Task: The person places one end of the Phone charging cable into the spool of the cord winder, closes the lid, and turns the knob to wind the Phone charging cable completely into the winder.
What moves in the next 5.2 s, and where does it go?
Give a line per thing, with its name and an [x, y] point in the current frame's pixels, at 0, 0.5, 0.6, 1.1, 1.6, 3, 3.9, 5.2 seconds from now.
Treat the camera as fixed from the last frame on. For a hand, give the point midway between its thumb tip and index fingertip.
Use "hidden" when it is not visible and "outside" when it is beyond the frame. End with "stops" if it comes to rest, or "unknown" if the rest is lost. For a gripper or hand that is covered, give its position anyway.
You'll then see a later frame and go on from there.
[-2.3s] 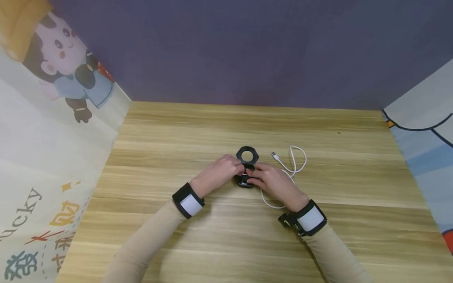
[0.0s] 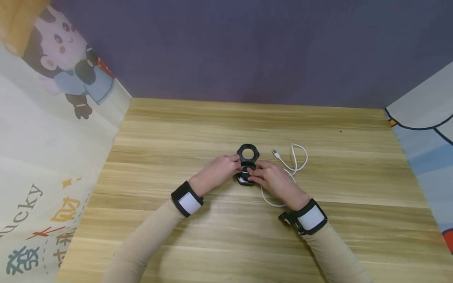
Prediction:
right hand: [251, 179] [250, 178] [251, 178] [251, 177] [261, 174] [263, 175] [256, 162] [249, 148]

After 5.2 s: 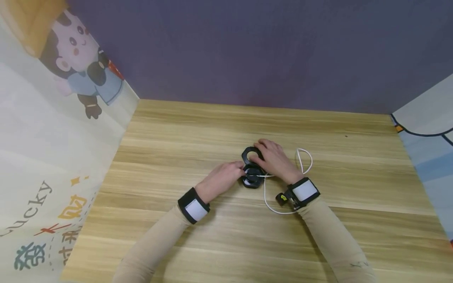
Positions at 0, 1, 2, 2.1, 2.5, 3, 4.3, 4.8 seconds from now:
right hand: [254, 150] [255, 150] [259, 144] [259, 144] [258, 146] [259, 154] [255, 180] [255, 181]

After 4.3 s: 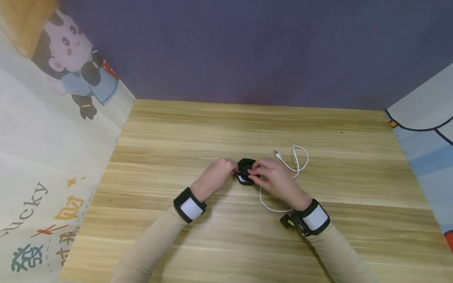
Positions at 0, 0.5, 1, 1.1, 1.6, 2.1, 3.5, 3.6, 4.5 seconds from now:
right hand: [251, 178] [252, 178] [252, 182] [252, 183] [252, 184] [252, 184] [265, 171] stops

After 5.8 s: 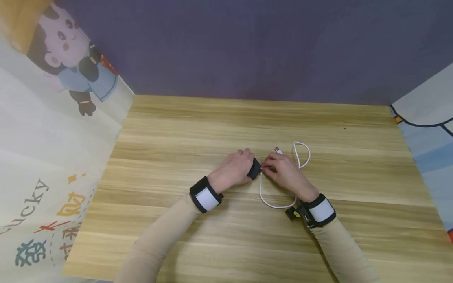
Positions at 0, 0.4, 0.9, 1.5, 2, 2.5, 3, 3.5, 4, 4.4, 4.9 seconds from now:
left hand: [253, 170] [253, 170] [253, 169] [250, 169] [239, 171] [237, 172] [237, 173] [237, 173] [237, 174] [237, 174] [239, 170]
right hand: [264, 169] [264, 169] [255, 164] [251, 167] [248, 168] [248, 169] [248, 169] [248, 169] [250, 168] [250, 170] [253, 166]

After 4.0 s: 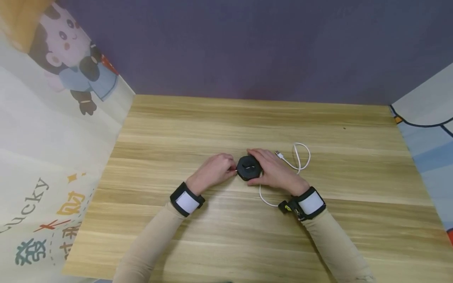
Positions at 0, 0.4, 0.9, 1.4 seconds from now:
black hexagonal cord winder: [248, 167] [248, 168] [250, 164] [258, 157]
left hand: [237, 174] [237, 174] [239, 170] [244, 161]
right hand: [250, 168] [250, 169] [252, 165] [260, 158]

